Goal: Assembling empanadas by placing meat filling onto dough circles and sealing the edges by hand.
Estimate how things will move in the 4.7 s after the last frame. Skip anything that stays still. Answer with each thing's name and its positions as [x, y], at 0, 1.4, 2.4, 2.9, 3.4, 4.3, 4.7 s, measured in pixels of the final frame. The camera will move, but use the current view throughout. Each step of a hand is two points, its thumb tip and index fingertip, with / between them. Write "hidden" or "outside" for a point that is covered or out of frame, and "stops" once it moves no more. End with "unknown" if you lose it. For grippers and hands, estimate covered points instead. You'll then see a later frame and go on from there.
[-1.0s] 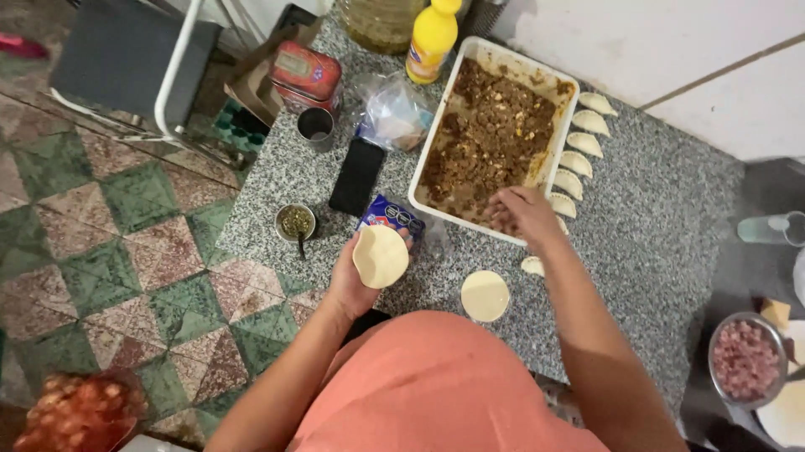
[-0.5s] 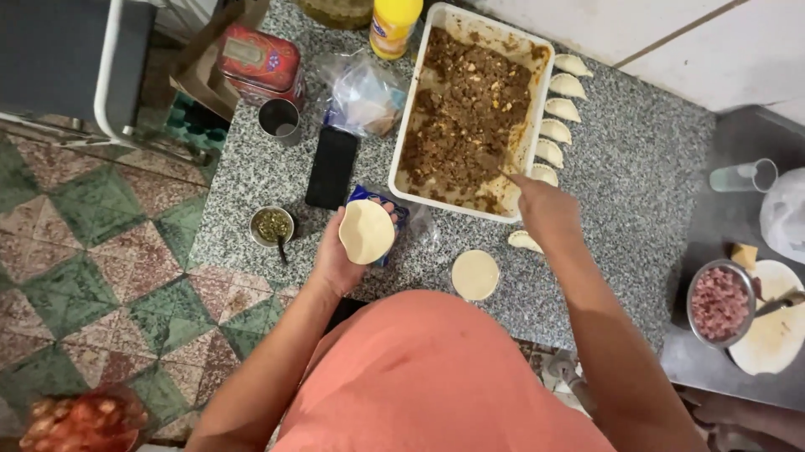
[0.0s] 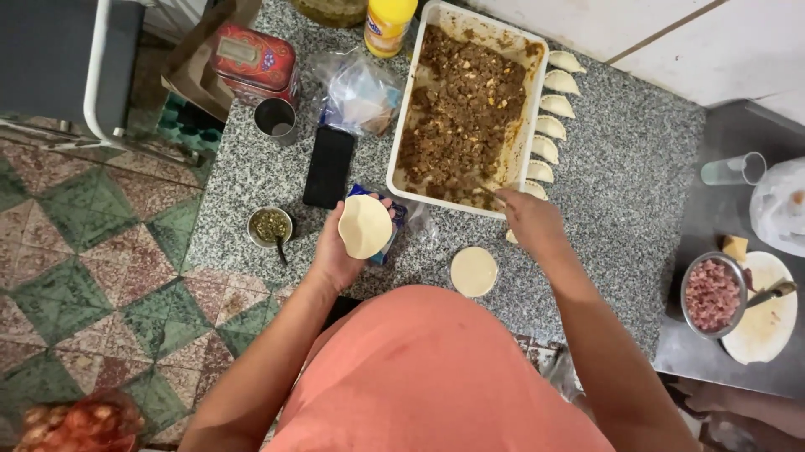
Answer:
round empanada dough wrapper: [365, 226] [353, 232] [437, 160] [420, 156] [418, 160] stops
metal spoon: [484, 190] [437, 187] [445, 173] [437, 176] [437, 182] [425, 187] [431, 179]
left hand: [341, 200]/[375, 191] [326, 207]/[361, 199] [409, 130]/[441, 126] [388, 129]/[426, 122] [389, 131]/[427, 126] [383, 135]/[419, 129] [382, 133]/[418, 124]
right hand: [501, 210]/[490, 197] [460, 196]/[440, 183] [451, 217]/[452, 187] [456, 225]/[450, 196] [463, 209]/[447, 189] [453, 227]/[441, 198] [456, 221]/[445, 195]

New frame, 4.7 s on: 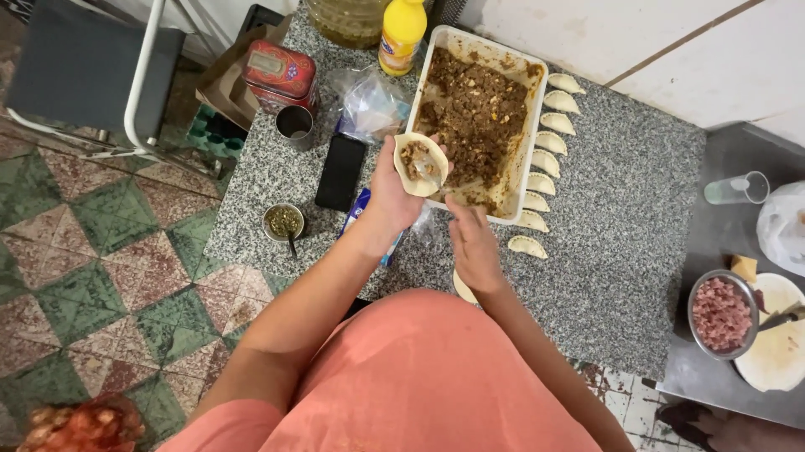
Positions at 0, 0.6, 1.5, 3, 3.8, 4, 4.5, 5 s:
round empanada dough wrapper: [420, 164] [408, 156] [412, 164] [411, 174] [376, 202] [378, 203] [424, 219] [483, 229]
metal spoon: [434, 181] [438, 175] [432, 193] [440, 171] [458, 188] [418, 191] stops
left hand: [390, 138]/[424, 132] [379, 134]/[410, 124] [383, 141]/[413, 132] [385, 148]/[418, 144] [345, 174]/[383, 167] [346, 174]/[386, 167] [403, 187]/[433, 189] [477, 216]/[485, 202]
right hand: [457, 221]/[448, 196] [458, 229]/[450, 203] [462, 222]/[453, 203] [467, 201]/[453, 180] [460, 210]/[465, 193] [439, 207]/[435, 191] [449, 211]/[445, 216] [491, 240]/[495, 233]

